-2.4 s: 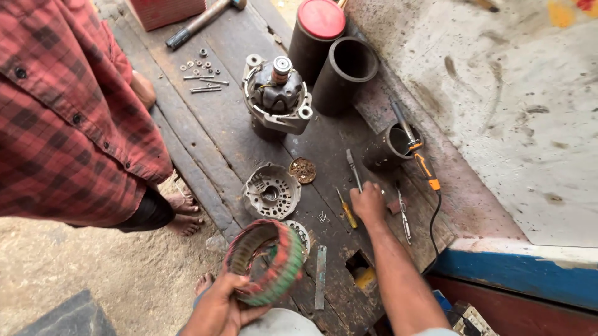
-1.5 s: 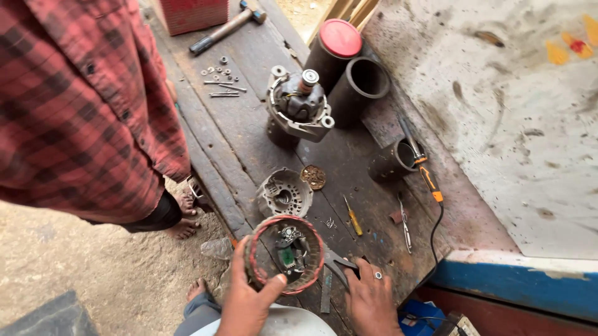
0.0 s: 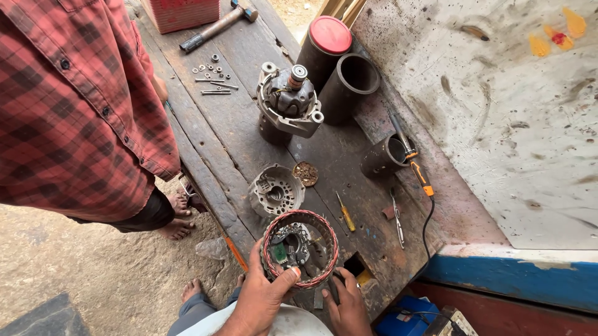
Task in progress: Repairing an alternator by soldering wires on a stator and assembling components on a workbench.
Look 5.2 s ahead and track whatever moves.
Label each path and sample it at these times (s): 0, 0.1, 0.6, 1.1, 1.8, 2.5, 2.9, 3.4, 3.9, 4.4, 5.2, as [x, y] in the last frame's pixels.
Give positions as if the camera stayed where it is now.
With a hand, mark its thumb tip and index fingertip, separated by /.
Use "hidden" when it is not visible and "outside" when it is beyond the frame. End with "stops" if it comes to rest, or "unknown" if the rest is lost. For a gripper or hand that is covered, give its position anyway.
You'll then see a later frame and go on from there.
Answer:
copper-wound stator ring: [300, 249] [302, 249] [303, 249] [309, 247] [307, 253] [298, 253] [297, 251] [297, 253] [304, 253] [313, 261] [314, 258]
dark metal pliers: [324, 271] [326, 270] [328, 269] [324, 268] [324, 276] [359, 208] [357, 199] stops
left hand: [297, 266]/[271, 235] [298, 267]/[271, 233] [300, 267]/[274, 233] [307, 269]/[277, 229] [304, 274]/[280, 236] [288, 269]/[269, 230] [286, 264]/[272, 228] [283, 266]/[277, 233] [289, 266]/[286, 239] [295, 274]/[292, 243] [300, 268]/[292, 245]
right hand: [325, 292]/[332, 275] [325, 291]/[332, 274] [324, 288]/[328, 273] [318, 288]/[314, 297] [321, 299]/[316, 297] [356, 227]/[361, 218] [356, 220]/[364, 208] [336, 244]/[336, 235] [317, 241]/[319, 236] [319, 244]/[319, 241] [325, 244]/[325, 241]

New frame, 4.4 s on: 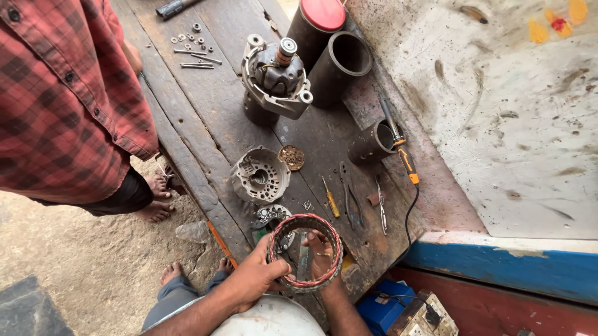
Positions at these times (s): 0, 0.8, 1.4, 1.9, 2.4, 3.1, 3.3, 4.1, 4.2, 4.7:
copper-wound stator ring: [306, 252] [308, 250] [305, 250] [310, 252] [313, 250] [307, 252] [304, 249] [293, 241] [296, 244] [299, 246]
dark metal pliers: [349, 193] [349, 193] [349, 193] [349, 193] [349, 193] [349, 193] [349, 193] [326, 258] [325, 260] [320, 254]
left hand: [288, 267]/[285, 235] [294, 262]/[285, 236] [292, 271]/[281, 233] [295, 274]/[282, 231] [299, 275]/[287, 231] [295, 271]/[286, 237] [292, 269]/[279, 238] [284, 261]/[269, 232] [286, 263]/[270, 232] [289, 266]/[277, 230]
right hand: [312, 235]/[312, 232] [318, 235]/[318, 232] [314, 229]/[298, 233] [318, 230]/[308, 237] [323, 229]/[317, 231] [322, 231]/[319, 228] [328, 214]/[337, 210] [333, 270]/[335, 256] [328, 275]/[329, 259] [331, 279]/[325, 258]

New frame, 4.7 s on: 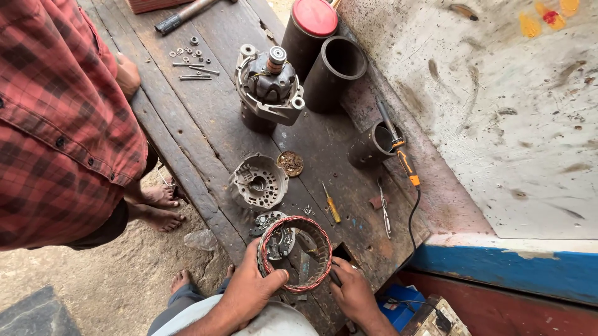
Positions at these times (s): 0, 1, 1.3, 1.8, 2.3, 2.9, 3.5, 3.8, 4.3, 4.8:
copper-wound stator ring: [294, 253] [295, 250] [293, 248] [292, 245] [290, 243] [295, 244] [290, 242] [289, 242] stops
dark metal pliers: [320, 259] [318, 261] [321, 258] [316, 252] [300, 261] [310, 264] [305, 259] [303, 254] [303, 253] [298, 261]
left hand: [284, 273]/[273, 237] [282, 272]/[273, 235] [280, 266]/[275, 238] [282, 264]/[273, 239] [281, 264]/[269, 233] [284, 267]/[272, 232] [278, 262]/[270, 234] [276, 260]/[272, 237] stops
right hand: [332, 285]/[325, 263] [330, 292]/[320, 274] [338, 289]/[333, 263] [330, 283]/[329, 259] [304, 288]/[302, 283] [315, 296]/[314, 292] [319, 293]/[317, 269] [317, 287]/[318, 261] [314, 281]/[316, 262] [311, 290]/[311, 274]

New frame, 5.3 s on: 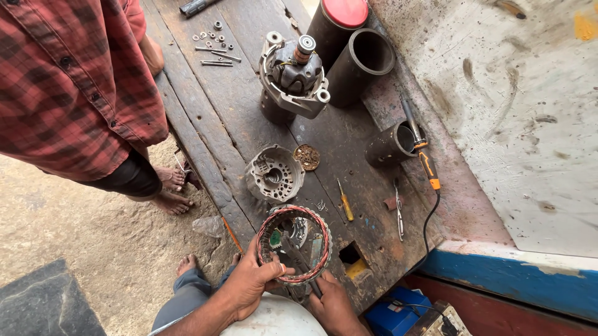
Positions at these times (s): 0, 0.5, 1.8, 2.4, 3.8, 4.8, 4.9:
dark metal pliers: [302, 263] [306, 253] [298, 258] [361, 250] [372, 226] stops
left hand: [281, 266]/[270, 232] [283, 270]/[273, 233] [285, 266]/[273, 230] [286, 268]/[276, 224] [278, 263]/[270, 219] [280, 270]/[271, 225] [280, 271]/[270, 226]
right hand: [313, 293]/[307, 275] [318, 286]/[318, 260] [305, 292]/[305, 290] [349, 274]/[346, 264] [427, 182]/[408, 177] [307, 254]/[311, 248] [307, 254]/[310, 244]

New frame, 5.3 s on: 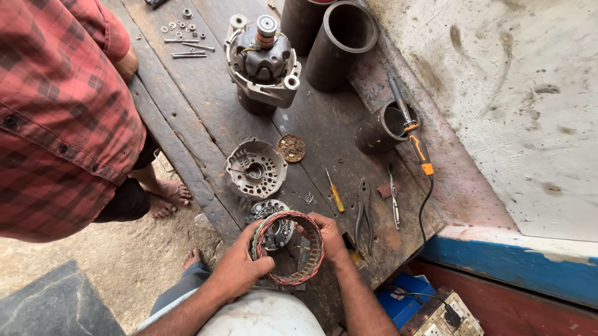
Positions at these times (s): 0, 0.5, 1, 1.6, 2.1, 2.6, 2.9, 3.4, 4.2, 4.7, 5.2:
orange and grey soldering iron: [410, 128] [410, 128] [410, 128] [410, 128] [410, 128] [416, 176] [378, 242] [369, 243] [368, 242] [372, 245] [366, 241]
left hand: [268, 264]/[261, 221] [269, 263]/[267, 222] [268, 258]/[270, 224] [273, 254]/[264, 207] [267, 253]/[256, 211] [263, 253]/[252, 214] [263, 254]/[253, 212] [264, 255]/[253, 214] [264, 255]/[255, 213] stops
right hand: [297, 229]/[297, 223] [294, 234]/[293, 223] [290, 228]/[292, 218] [350, 212]/[347, 204] [423, 166]/[409, 152] [432, 201]/[424, 193] [399, 261]/[395, 252] [389, 260]/[386, 251] [390, 259]/[386, 250] [394, 262]/[390, 253] [388, 257]/[386, 249]

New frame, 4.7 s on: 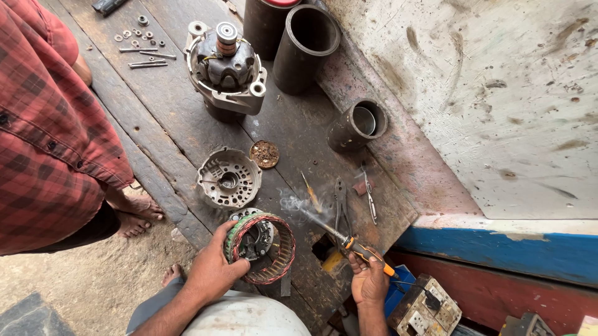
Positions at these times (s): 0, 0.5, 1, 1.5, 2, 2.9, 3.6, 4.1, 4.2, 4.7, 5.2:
orange and grey soldering iron: [349, 243] [343, 240] [347, 246] [350, 272] [371, 281] [330, 272] [303, 266] [292, 261] [290, 260] [269, 256] [260, 258]
left hand: [243, 264]/[232, 221] [245, 265]/[234, 221] [245, 264]/[234, 220] [246, 260]/[235, 218] [247, 260]/[236, 217] [248, 262]/[238, 216] [249, 257]/[237, 213] [249, 258]/[235, 214] [249, 257]/[235, 214] stops
right hand: [372, 257]/[368, 248] [366, 252]/[364, 244] [372, 260]/[367, 252] [380, 286]/[371, 276] [410, 301]/[400, 284] [372, 289]/[369, 270] [346, 283]/[348, 264] [338, 276]/[340, 256] [338, 275]/[338, 255] [319, 263]/[319, 246] [312, 264]/[312, 245]

